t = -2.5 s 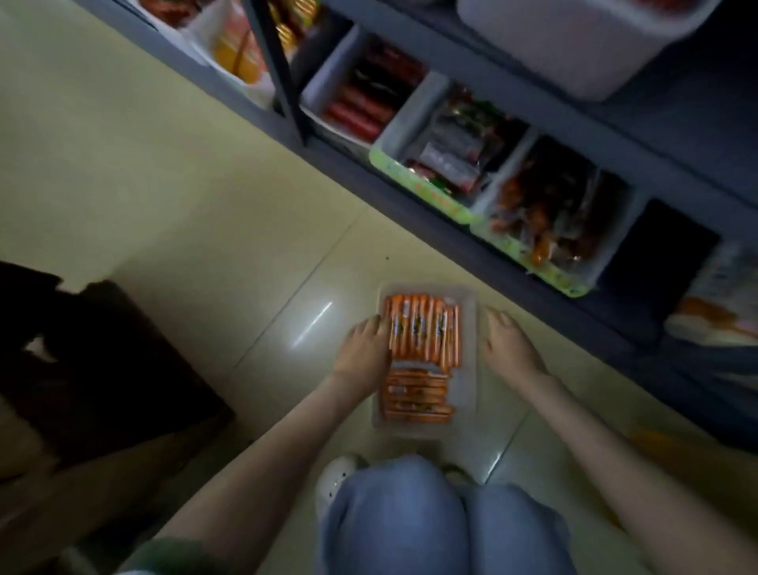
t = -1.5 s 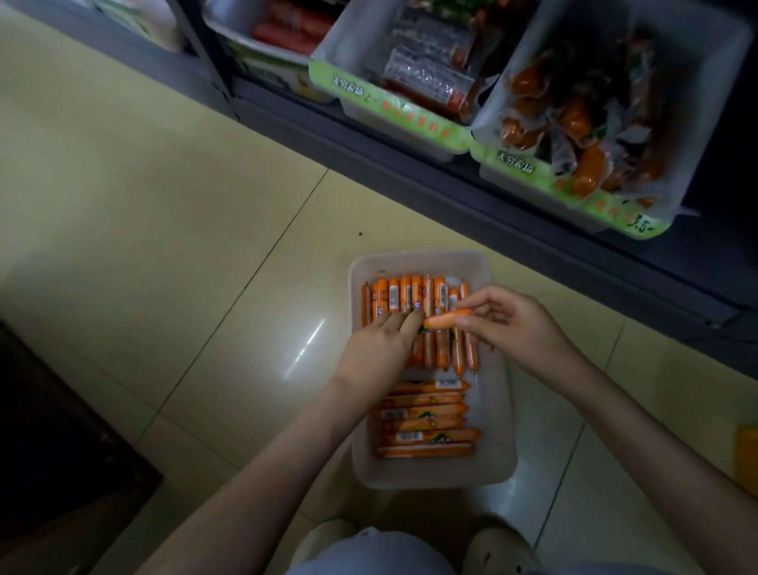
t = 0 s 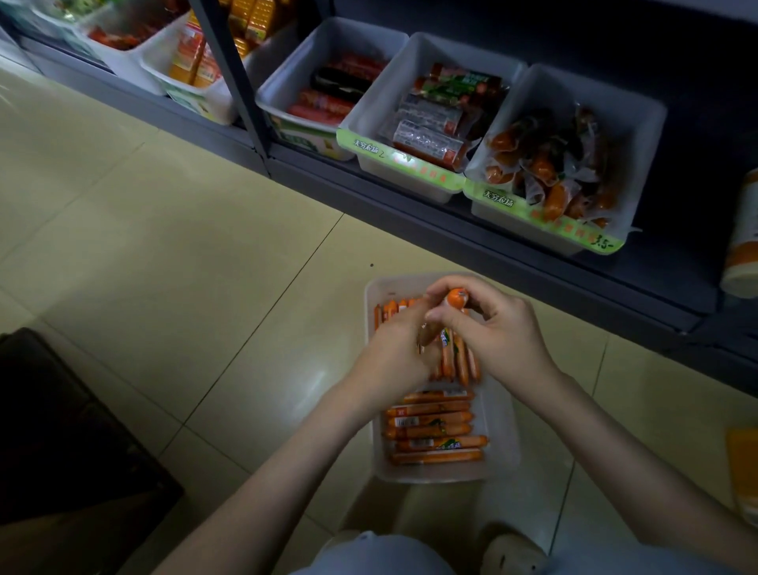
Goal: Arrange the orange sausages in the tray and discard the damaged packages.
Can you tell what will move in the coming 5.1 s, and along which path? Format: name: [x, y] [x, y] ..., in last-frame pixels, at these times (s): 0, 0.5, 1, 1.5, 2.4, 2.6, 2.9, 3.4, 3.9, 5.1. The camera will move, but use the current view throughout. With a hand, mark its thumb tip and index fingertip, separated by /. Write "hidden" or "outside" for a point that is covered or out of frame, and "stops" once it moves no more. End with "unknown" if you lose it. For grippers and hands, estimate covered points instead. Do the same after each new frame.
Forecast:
orange wrapped sausage: [448, 311] [434, 312] [437, 379] [433, 380] [425, 386] stops
orange wrapped sausage: [447, 334] [447, 334] [447, 334] [445, 328] [437, 328] [430, 321] [422, 316] [440, 338] [442, 351] [441, 347]
left hand: [437, 332]/[441, 296] [432, 318]/[447, 306] [415, 386]/[421, 363] [417, 394]/[423, 369] [416, 323]/[408, 328] [396, 319]/[399, 325] [388, 323]/[379, 315] [424, 350]/[423, 327] [427, 350]/[415, 349] [407, 349]/[398, 344]
right hand: [428, 310]/[428, 293] [454, 316]/[408, 305] [469, 374]/[462, 356] [457, 378]/[437, 353] [480, 317]/[459, 315] [472, 318]/[461, 308] [468, 329]/[468, 308] [452, 346]/[456, 330] [466, 342]/[458, 336] [472, 362]/[467, 334]

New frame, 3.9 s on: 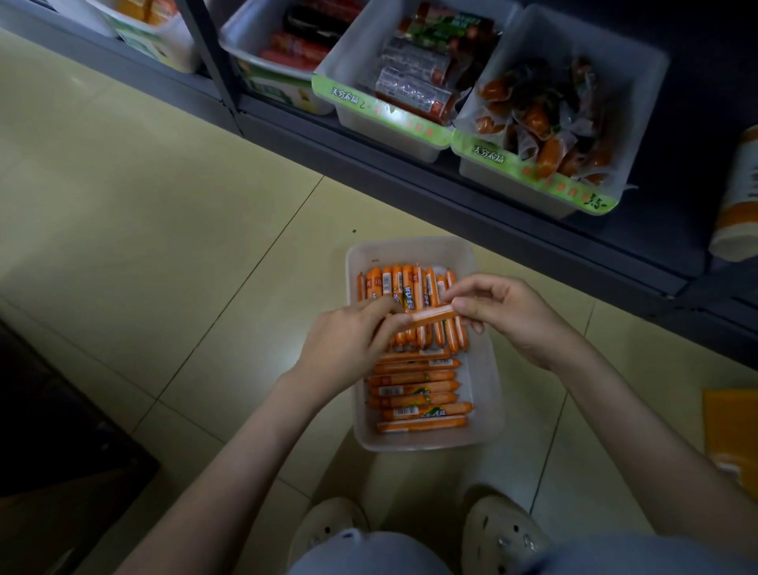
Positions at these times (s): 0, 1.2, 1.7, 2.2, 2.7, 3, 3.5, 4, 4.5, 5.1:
orange wrapped sausage: [426, 315] [426, 312] [422, 335] [404, 354] hidden hidden hidden hidden hidden hidden
orange wrapped sausage: [420, 296] [420, 296] [420, 296] [420, 296] [438, 292] [433, 282] [396, 296] [402, 280] [454, 287] [437, 297]
left hand: [410, 314]/[399, 314] [390, 316]/[380, 310] [388, 341]/[388, 320] [393, 370]/[398, 350] [384, 341]/[389, 312] [429, 296]/[424, 273] [433, 304]/[439, 289] [405, 269]/[417, 268] [454, 305]/[456, 277] [432, 315]/[426, 291]
right hand: [452, 306]/[444, 299] [458, 328]/[454, 299] [448, 345]/[446, 329] [427, 348]/[409, 320] [451, 296]/[451, 292] [450, 281]/[456, 270] [427, 301]/[421, 279] [425, 300]/[414, 281] [454, 268]/[446, 238] [443, 288]/[440, 242]

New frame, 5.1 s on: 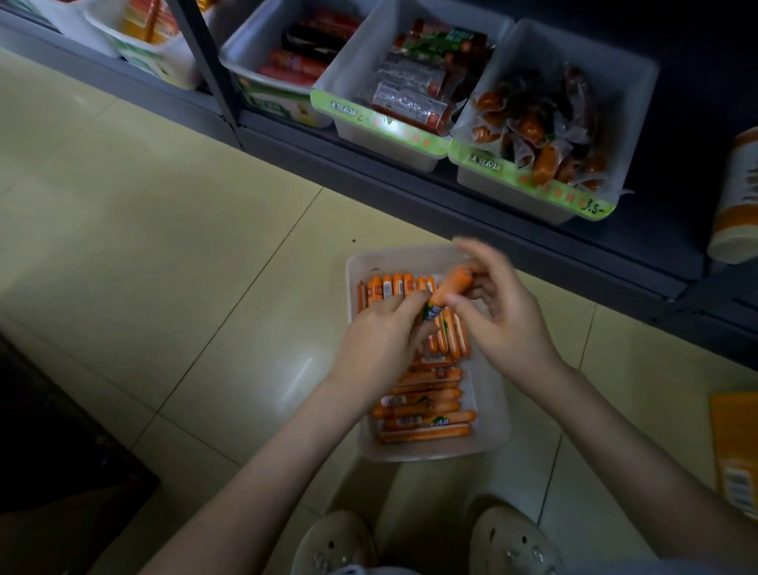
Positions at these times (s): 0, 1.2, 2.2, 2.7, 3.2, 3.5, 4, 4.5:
orange wrapped sausage: hidden [416, 310] [434, 302] [418, 304] [423, 317] [405, 342] [403, 376] [403, 376]
left hand: [433, 322]/[427, 298] [382, 368]/[388, 338] [416, 316]/[417, 284] [418, 298]/[429, 295] [414, 318]/[428, 319] [393, 323]/[408, 329] [381, 361]/[389, 326] [380, 367]/[383, 326]
right hand: [444, 295]/[440, 249] [413, 347]/[410, 333] [442, 316]/[409, 291] [442, 325]/[401, 287] [421, 338]/[392, 312] [417, 352]/[402, 319] [439, 362]/[416, 327] [402, 343]/[398, 321]

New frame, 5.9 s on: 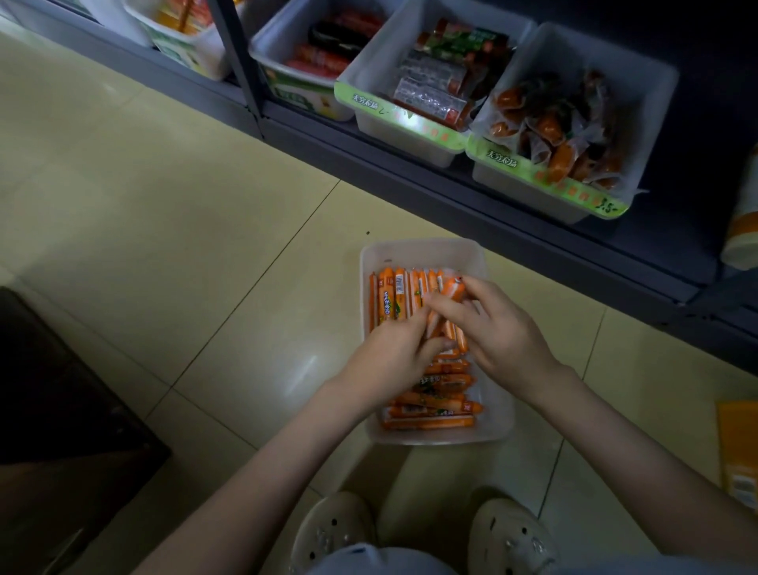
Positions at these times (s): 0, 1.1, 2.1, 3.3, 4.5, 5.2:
orange wrapped sausage: [464, 293] [464, 293] [465, 299] [415, 291] [424, 277] [437, 292]
left hand: [452, 329]/[438, 302] [442, 324]/[440, 301] [400, 341]/[400, 306] [401, 331]/[407, 294] [433, 282]/[449, 280] [442, 308]/[453, 290]
right hand: [452, 312]/[431, 287] [437, 319]/[434, 298] [441, 340]/[456, 294] [424, 300]/[424, 294] [433, 306]/[412, 268] [437, 293]/[432, 261]

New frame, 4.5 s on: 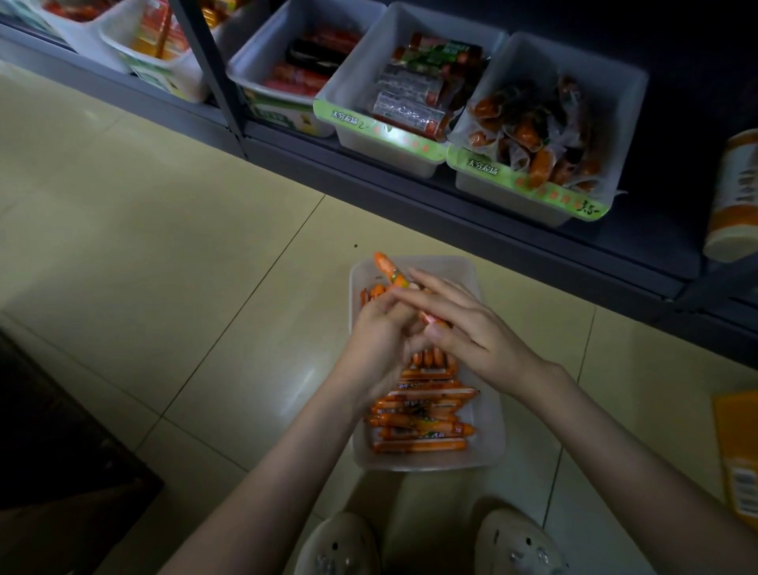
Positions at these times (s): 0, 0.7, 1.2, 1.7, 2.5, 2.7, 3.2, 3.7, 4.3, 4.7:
orange wrapped sausage: [411, 290] [424, 303] [385, 377] [400, 377] hidden hidden hidden hidden hidden hidden
orange wrapped sausage: hidden hidden [445, 321] [446, 315] [435, 303] [432, 311] [440, 314] [405, 288] [431, 323] [430, 308]
left hand: [419, 295]/[435, 292] [431, 320]/[440, 301] [411, 393]/[420, 352] [423, 390]/[432, 350] [431, 310]/[428, 296] [424, 315]/[428, 299] [429, 315]/[438, 299] [411, 277]/[428, 291] [442, 335]/[441, 325] [426, 316]/[422, 295]
right hand: [419, 321]/[397, 282] [424, 306]/[417, 274] [436, 349]/[440, 321] [435, 337]/[436, 341] [437, 307]/[438, 291] [427, 317]/[426, 294] [435, 311]/[431, 294] [429, 321]/[414, 292] [431, 314]/[424, 290] [458, 299]/[442, 283]

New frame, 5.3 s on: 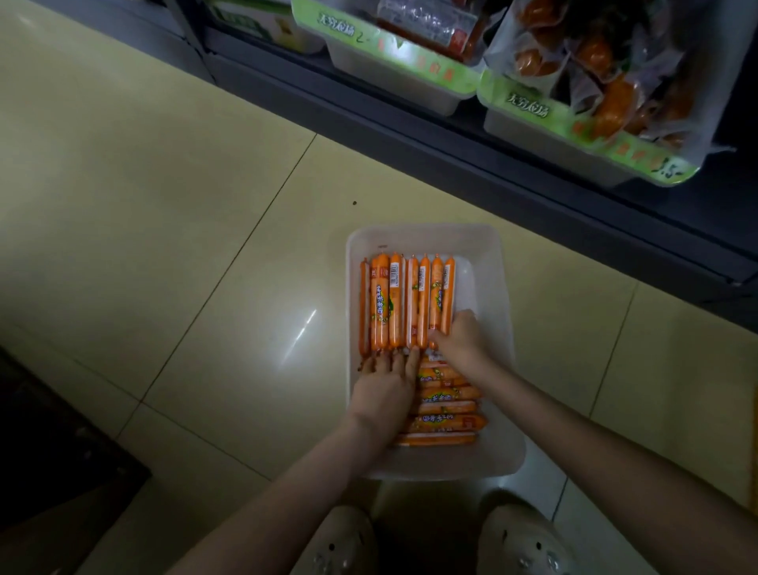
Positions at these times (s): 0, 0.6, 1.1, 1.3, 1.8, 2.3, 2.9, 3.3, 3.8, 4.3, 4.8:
orange wrapped sausage: [448, 299] [459, 300] [464, 347] [464, 333] [438, 317] [464, 327] [446, 322] [421, 354] hidden hidden hidden
orange wrapped sausage: [435, 299] [435, 299] [435, 299] [435, 299] [435, 299] [435, 299] [435, 299] [435, 299] [446, 291] [462, 316] [485, 338]
left hand: [415, 384]/[418, 335] [428, 320]/[422, 277] [458, 345]/[465, 330] [464, 343]/[481, 329] [443, 288]/[484, 311] [459, 335]/[462, 322] [447, 344]/[434, 322] [420, 390]/[436, 342] [415, 388]/[443, 346] [434, 329]/[422, 312] [466, 342]/[477, 319]
right hand: [429, 327]/[440, 321] [453, 299]/[461, 301] [472, 397]/[441, 347] [453, 367]/[442, 320] [455, 361]/[438, 315] [458, 351]/[474, 306] [511, 294]/[538, 235] [456, 322]/[453, 301] [443, 304]/[443, 311] [456, 323]/[473, 314] [484, 337]/[471, 323]

